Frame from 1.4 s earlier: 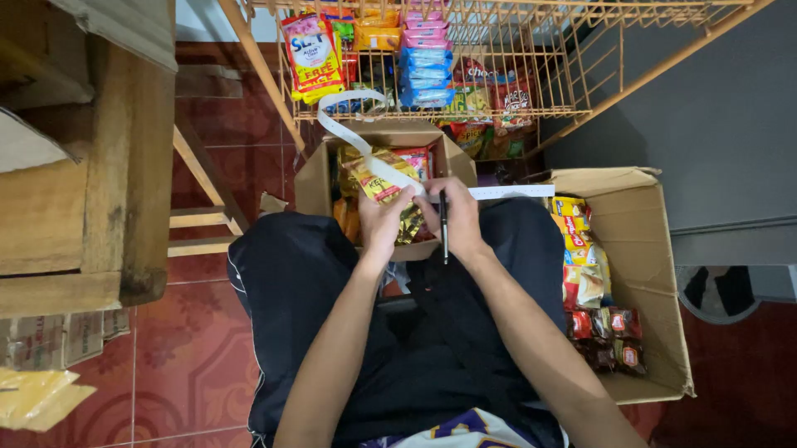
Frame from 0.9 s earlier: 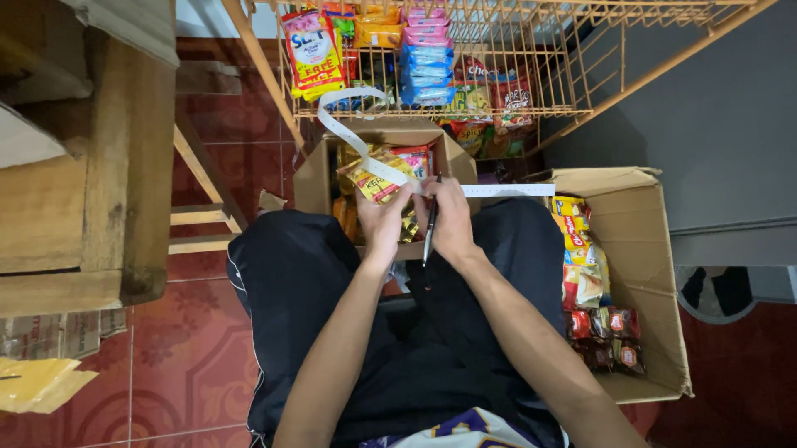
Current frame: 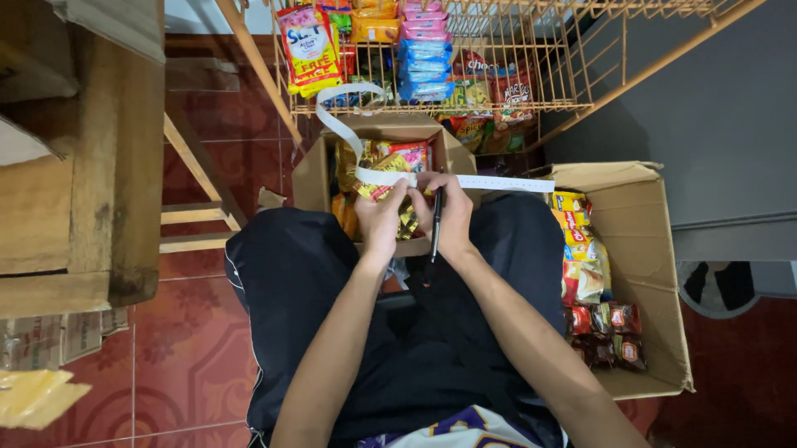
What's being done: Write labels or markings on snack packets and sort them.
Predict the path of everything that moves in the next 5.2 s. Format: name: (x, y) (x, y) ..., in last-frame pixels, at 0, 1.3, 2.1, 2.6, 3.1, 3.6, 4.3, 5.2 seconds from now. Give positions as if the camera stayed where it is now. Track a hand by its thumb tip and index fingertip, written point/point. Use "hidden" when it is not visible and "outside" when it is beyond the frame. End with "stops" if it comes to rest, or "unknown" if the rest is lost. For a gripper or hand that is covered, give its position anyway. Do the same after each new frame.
black marker pen: (436, 224) (422, 248) (468, 203) (464, 202) (461, 204) (494, 197) (486, 197) (500, 194)
long white label strip: (411, 180) (406, 179) (406, 180) (406, 181) (405, 181) (407, 179) (404, 129) (460, 167)
strip of gold sachets: (384, 182) (396, 202) (410, 203) (408, 204) (408, 204) (413, 203) (429, 183) (407, 175)
left hand: (403, 182)/(397, 171) (377, 178)/(398, 177) (388, 178)/(407, 179) (385, 178)/(407, 180) (386, 178)/(407, 182) (384, 175)/(405, 179) (414, 154)/(431, 151) (389, 175)/(391, 156)
right hand: (413, 190)/(434, 187) (414, 217)/(406, 212) (420, 190)/(434, 205) (424, 186)/(433, 206) (424, 187)/(435, 207) (458, 173)/(453, 180) (461, 180)/(460, 179) (455, 188)/(473, 179)

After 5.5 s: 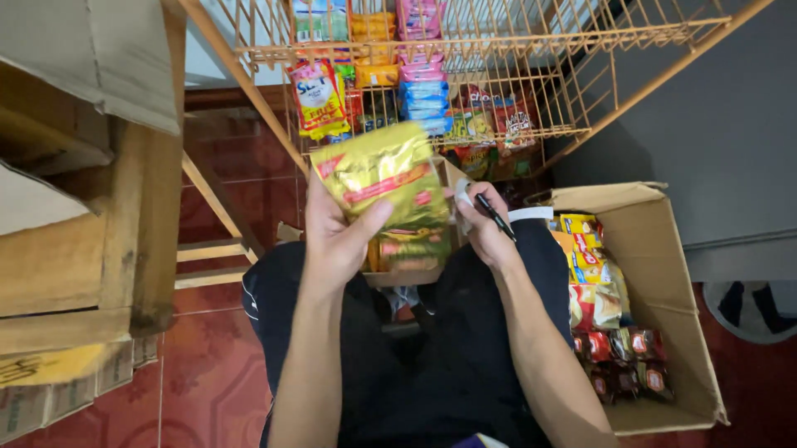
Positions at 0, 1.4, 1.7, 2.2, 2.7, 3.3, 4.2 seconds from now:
black marker pen: (494, 217) (431, 242) (440, 234) (461, 222) (459, 222) (453, 232) (475, 216)
long white label strip: (462, 193) (422, 223) (422, 217) (435, 244) (432, 248) (429, 249) (438, 243)
strip of gold sachets: (384, 187) (385, 212) (390, 215) (397, 218) (394, 213) (398, 217) (401, 214)
left hand: (385, 205)/(352, 150) (411, 228)/(407, 217) (402, 224)/(402, 220) (406, 223)/(394, 210) (409, 223)/(384, 201) (404, 231)/(384, 189) (409, 231)/(377, 184)
right hand: (459, 204)/(469, 199) (417, 227)/(429, 223) (416, 219)/(432, 215) (433, 205)/(421, 222) (424, 215)/(417, 235) (421, 221)/(422, 218) (457, 200)/(427, 224)

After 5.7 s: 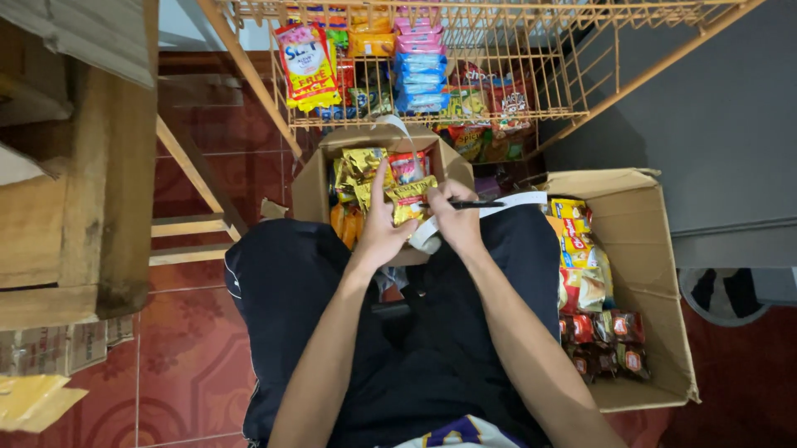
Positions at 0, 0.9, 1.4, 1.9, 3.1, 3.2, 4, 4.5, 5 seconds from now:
black marker pen: (467, 205) (471, 203) (476, 197) (512, 190) (454, 193) (433, 206) (457, 192) (412, 218) (485, 192)
long white label strip: (426, 234) (442, 251) (449, 239) (468, 187) (420, 197) (409, 197) (417, 194) (410, 197) (418, 200)
strip of gold sachets: (408, 202) (396, 165) (385, 190) (402, 226) (402, 214) (404, 221) (408, 219) (403, 228) (411, 222)
left hand: (419, 223)/(385, 161) (387, 117)/(348, 80) (383, 191)/(381, 169) (418, 233)/(417, 208) (393, 195)/(398, 199) (396, 196)/(401, 197) (370, 189)/(388, 178) (377, 190)/(394, 179) (379, 191)/(397, 181)
right hand: (430, 189)/(441, 208) (434, 218)/(426, 208) (445, 190)/(435, 188) (527, 167)/(501, 170) (435, 192)/(436, 193) (409, 212)/(415, 199) (426, 204)/(425, 202) (422, 226)/(407, 213) (483, 173)/(449, 188)

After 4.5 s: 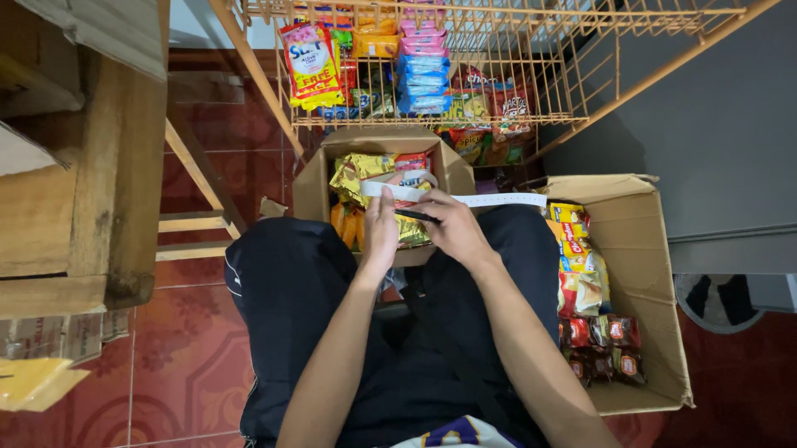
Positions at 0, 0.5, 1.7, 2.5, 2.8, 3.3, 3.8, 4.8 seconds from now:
black marker pen: (418, 217) (492, 193) (465, 211) (464, 213) (490, 204) (471, 220) (485, 213) (481, 204)
long white label strip: (417, 195) (425, 199) (423, 197) (424, 199) (426, 198) (425, 191) (516, 208) (527, 208)
strip of gold sachets: (408, 227) (417, 221) (413, 224) (414, 221) (418, 220) (422, 221) (438, 155) (420, 188)
left hand: (384, 188)/(401, 177) (386, 189)/(404, 180) (397, 192)/(396, 186) (398, 192)/(394, 185) (395, 190)/(393, 186) (408, 194)/(399, 184) (422, 129)/(403, 80) (420, 202)/(425, 184)
right hand: (428, 225)/(413, 212) (491, 174)/(457, 188) (429, 197)/(441, 215) (429, 200)/(440, 217) (451, 186)/(450, 193) (446, 193)/(449, 191) (448, 218)/(444, 195) (442, 208)/(452, 201)

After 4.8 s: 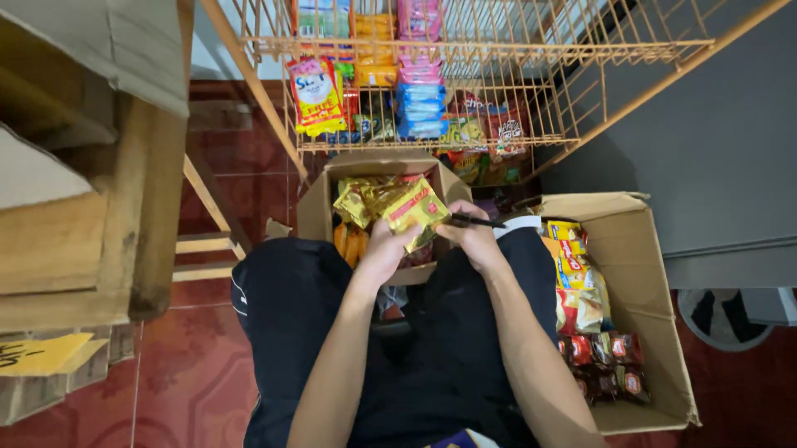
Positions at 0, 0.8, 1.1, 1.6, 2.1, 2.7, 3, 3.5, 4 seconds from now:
black marker pen: (473, 221) (502, 196) (483, 224) (458, 231) (438, 242) (453, 243) (469, 240) (429, 255) (449, 249)
long white label strip: (518, 224) (479, 228) (435, 225) (421, 226) (464, 222) (467, 217) (431, 216) (446, 214) (418, 213)
strip of gold sachets: (413, 209) (386, 229) (393, 235) (404, 238) (402, 241) (408, 242) (410, 240) (402, 239) (400, 234)
left hand: (414, 223)/(418, 204) (409, 261)/(417, 250) (430, 265)/(437, 258) (406, 225)/(412, 222) (403, 221)/(411, 222) (408, 222)/(416, 221) (393, 215)/(405, 215) (384, 213)/(391, 214) (372, 212)/(375, 210)
right hand: (436, 227)/(445, 220) (500, 240)/(522, 212) (445, 225)/(459, 206) (429, 229)/(434, 216) (407, 234)/(425, 225) (424, 225)/(435, 221) (438, 220)/(449, 218) (416, 241)/(412, 237) (437, 232)/(427, 219)

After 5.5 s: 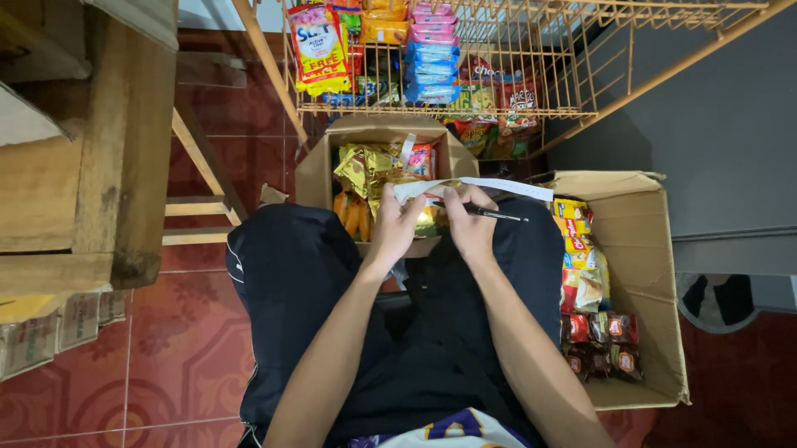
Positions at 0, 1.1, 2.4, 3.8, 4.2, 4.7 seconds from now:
black marker pen: (491, 213) (492, 222) (504, 210) (568, 179) (506, 227) hidden
long white label strip: (463, 180) (447, 178) (472, 171) (479, 140) (524, 194) (518, 190)
strip of gold sachets: (426, 217) (432, 217) (422, 202) outside (456, 91) (394, 155)
left hand: (423, 197)/(411, 193) (422, 197)/(411, 189) (408, 184)/(386, 152) outside (458, 57)/outside (375, 131)/(360, 93)
right hand: (448, 189)/(459, 210) (448, 193)/(453, 184) (479, 180)/(489, 179) (500, 149)/(536, 132) (457, 213)/(461, 191) (446, 230)/(448, 219)

